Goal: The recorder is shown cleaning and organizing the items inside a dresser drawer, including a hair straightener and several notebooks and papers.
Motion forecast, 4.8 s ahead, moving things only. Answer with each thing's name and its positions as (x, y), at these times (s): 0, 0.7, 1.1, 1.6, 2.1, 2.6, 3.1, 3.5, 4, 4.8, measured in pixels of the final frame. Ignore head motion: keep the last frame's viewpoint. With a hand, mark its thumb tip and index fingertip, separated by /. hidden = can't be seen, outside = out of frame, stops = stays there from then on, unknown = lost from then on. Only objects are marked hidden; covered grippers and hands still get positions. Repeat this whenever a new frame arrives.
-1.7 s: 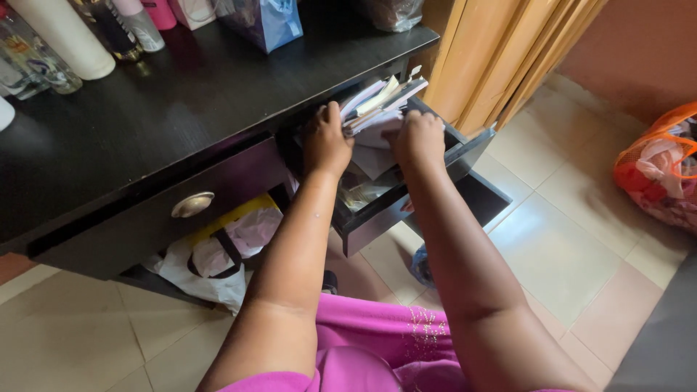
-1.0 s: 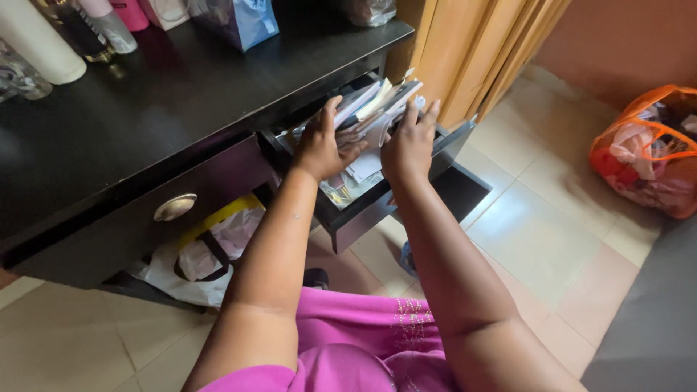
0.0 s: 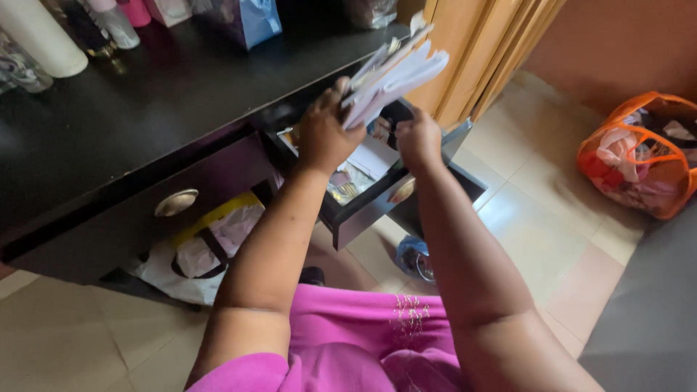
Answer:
stack of notebooks and papers: (390, 76) (435, 211) (432, 231) (409, 251) (401, 253) (398, 253) (400, 256) (394, 250) (392, 271) (416, 314)
tan adhesive bra pad: hidden hidden (499, 219) (476, 217) (469, 210) (463, 205) (469, 219) (446, 199) (424, 186) (466, 297)
left hand: (360, 118)/(346, 77) (403, 241)/(432, 233) (380, 261)/(400, 253) (364, 257)/(374, 243) (357, 267)/(363, 245) (350, 265)/(362, 246) (352, 267)/(368, 255) (354, 265)/(367, 249) (358, 274)/(367, 246) (393, 311)/(403, 287)
right hand: (406, 121)/(415, 110) (472, 179)/(437, 161) (471, 220)/(449, 200) (448, 237)/(445, 205) (489, 204)/(473, 211) (460, 217)/(462, 214) (483, 218)/(483, 197) (447, 212)/(443, 196) (413, 230)/(401, 222) (461, 307)/(450, 294)

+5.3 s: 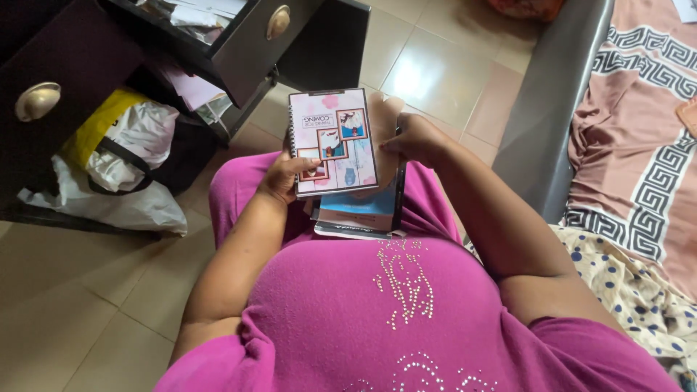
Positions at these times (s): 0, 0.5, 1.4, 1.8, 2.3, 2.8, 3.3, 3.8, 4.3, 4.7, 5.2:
stack of notebooks and papers: (340, 158) (344, 163) (348, 164) (337, 156) (352, 169) (355, 173) (357, 153) outside (185, 78) (171, 89) (139, 73)
tan adhesive bra pad: (383, 136) (392, 152) (383, 145) (373, 129) (364, 101) (363, 108) (351, 76) outside (197, 43) (195, 58) (164, 33)
left hand: (314, 162)/(322, 139) (316, 149)/(319, 132) (333, 162)/(340, 149) (311, 155)/(318, 144) (332, 168)/(345, 159) (335, 165)/(344, 161) (336, 164)/(341, 134) (202, 37)/(211, 25) (155, 100)/(160, 89) (137, 110)/(148, 105) (105, 85)/(100, 67)
right hand: (381, 143)/(384, 136) (385, 152)/(392, 148) (385, 127)/(398, 134) (399, 126)/(395, 132) (398, 122)/(396, 100) (375, 164)/(391, 153) (368, 147)/(375, 124) outside outside (204, 22)/outside outside

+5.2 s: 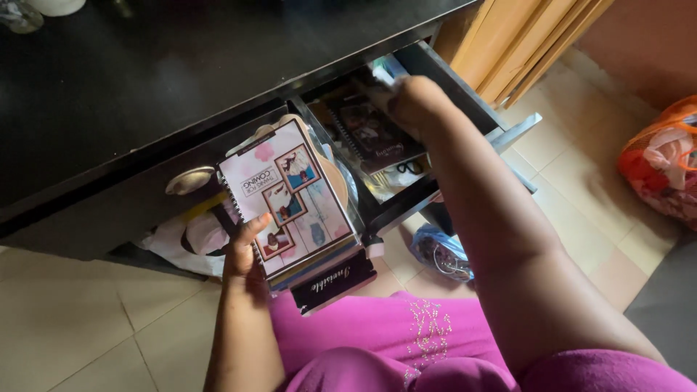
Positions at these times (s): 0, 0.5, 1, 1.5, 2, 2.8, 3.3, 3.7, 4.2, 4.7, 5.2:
stack of notebooks and papers: (296, 207) (301, 207) (297, 207) (297, 210) (299, 211) (280, 238) (310, 275) (359, 310) (377, 314) (376, 298) (381, 311)
white envelope: (383, 76) (361, 106) (365, 93) (367, 94) (372, 100) (285, 207) (298, 293) (375, 320) (424, 279) (483, 251) (401, 303)
translucent packet with green print: hidden hidden hidden hidden hidden hidden hidden (426, 362) (417, 360) (419, 334) (428, 364)
small white calendar pad: hidden hidden hidden hidden hidden (260, 206) (272, 293) (338, 305) (364, 290) (376, 276) (350, 291)
beige bra pad with clear bag: hidden hidden hidden hidden hidden (205, 185) (246, 207) (313, 236) (355, 246) (365, 239) (389, 260)
left hand: (265, 217)/(266, 186) (271, 218)/(276, 189) (267, 219)/(278, 190) (272, 217)/(280, 190) (275, 219)/(276, 192) (280, 238)/(250, 216) (296, 276)/(294, 247) (337, 300)/(332, 274) (346, 300)/(355, 276) (351, 292)/(353, 271) (355, 292)/(359, 272)
right hand: (389, 108)/(396, 107) (369, 142)/(362, 114) (388, 113)/(388, 88) (420, 118)/(395, 90) (424, 112)/(405, 89) (299, 218)/(282, 185) (307, 332)/(304, 265) (387, 307)/(410, 268) (443, 268)/(454, 274) (510, 252)/(504, 256) (421, 286)/(430, 277)

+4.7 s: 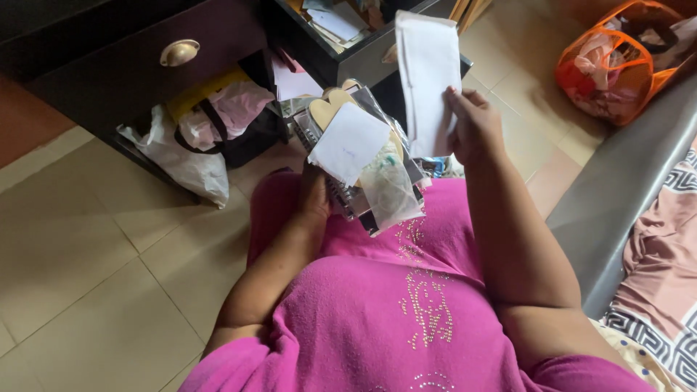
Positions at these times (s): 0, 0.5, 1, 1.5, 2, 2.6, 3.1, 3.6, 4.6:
white envelope: (428, 85) (369, 143) (353, 158) (356, 156) (354, 163) (355, 163) (355, 163) (356, 162) (350, 163)
translucent packet with green print: (389, 187) (398, 210) (390, 202) (417, 146) (411, 126) (411, 127) (410, 126) (393, 129) (377, 129)
small white calendar pad: (348, 144) (328, 160) (318, 159) stops
beige bra pad with clear bag: (335, 111) (358, 124) (380, 138) (331, 103) (334, 106) (336, 106) (335, 106) (336, 104) (335, 100)
left hand: (328, 157)/(329, 145) (332, 156)/(334, 146) (335, 151)/(340, 140) (325, 155)/(334, 145) (335, 148)/(349, 137) (337, 155)/(349, 143) (337, 152)/(345, 142) (330, 151)/(338, 142) (331, 153)/(336, 139)
right hand: (450, 90)/(448, 100) (385, 138)/(393, 133) (383, 179)/(401, 155) (426, 137)/(425, 132) (440, 117)/(438, 114) (441, 114)/(431, 108) (440, 110)/(423, 109) (420, 112)/(408, 110) (395, 112)/(385, 112)

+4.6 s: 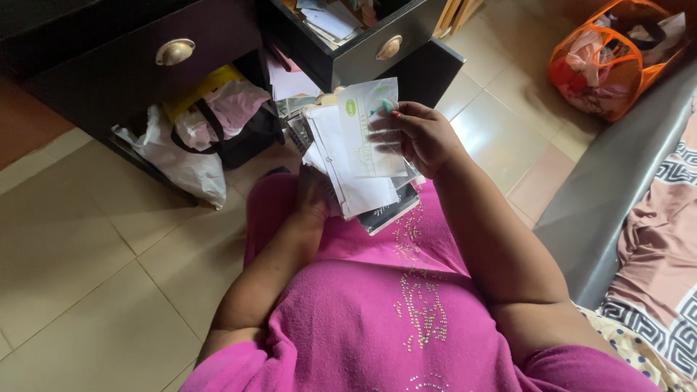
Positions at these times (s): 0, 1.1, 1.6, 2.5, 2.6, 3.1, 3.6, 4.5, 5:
stack of notebooks and papers: (351, 163) (329, 168) (336, 170) (336, 167) (335, 168) (342, 163) (337, 164) stops
white envelope: (346, 163) (334, 169) (328, 124) (376, 114) (381, 107) (327, 139) (362, 71) (415, 72) (335, 94)
translucent packet with green print: (372, 128) (191, 346) stops
small white calendar pad: (314, 158) (293, 164) (319, 158) (323, 149) (324, 149) (308, 166) (361, 104) (392, 91) (326, 156)
beige bra pad with clear bag: (330, 100) hidden (348, 172) (344, 159) (348, 162) (347, 120) (333, 145) (335, 146) (320, 116)
left hand: (327, 153)/(332, 139) (293, 163)/(304, 155) (307, 165)/(308, 151) (309, 165)/(310, 153) (308, 164)/(310, 153) (317, 168)/(318, 156) (305, 167)/(305, 149) stops
right hand: (390, 111)/(381, 111) (285, 121)/(281, 108) (355, 156)/(346, 125) (408, 125)/(398, 89) (412, 121)/(403, 76) (322, 184)/(325, 167) (388, 105)/(384, 102) (442, 85)/(434, 84) (366, 130)/(360, 122)

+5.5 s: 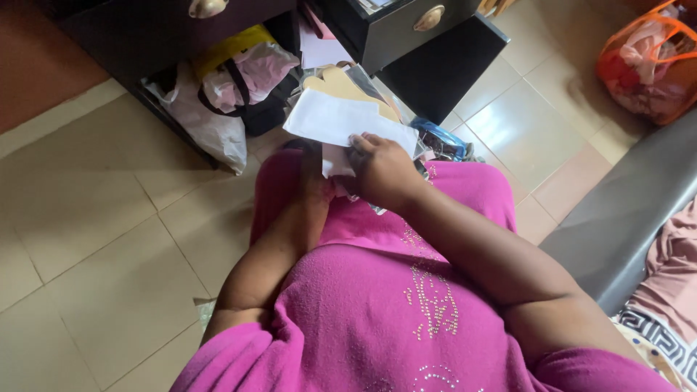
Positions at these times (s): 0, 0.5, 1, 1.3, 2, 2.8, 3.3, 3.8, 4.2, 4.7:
stack of notebooks and papers: (351, 139) (356, 148) (360, 148) (360, 142) (361, 151) (363, 151) (362, 151) (358, 148) (364, 148) (369, 153)
white envelope: (348, 124) (378, 72) (381, 42) (389, 113) (336, 143) (341, 138) (349, 142) (371, 106) (373, 126) (374, 131)
small white calendar pad: (338, 158) (403, 121) (381, 134) (358, 131) (358, 119) (359, 107) (352, 122) (345, 138) (335, 137) hidden
beige bra pad with clear bag: (343, 89) (345, 131) (339, 126) (335, 116) (342, 91) (348, 92) (358, 93) (338, 149) hidden hidden
left hand: (320, 136)/(327, 126) (326, 142)/(327, 126) (321, 141)/(332, 123) (323, 139)/(327, 126) (330, 148)/(335, 142) (321, 148)/(328, 138) (322, 146)/(327, 137) (325, 143)/(328, 131) (323, 146)/(331, 132) (330, 141)/(336, 132)
right hand: (346, 180)/(350, 149) (406, 82)/(409, 75) (406, 38)/(401, 29) (397, 116)/(420, 77) (366, 133)/(371, 95) (385, 132)/(406, 112) (383, 157)/(393, 145) (399, 118)/(404, 110) (381, 138)/(407, 102) (379, 143)/(396, 110)

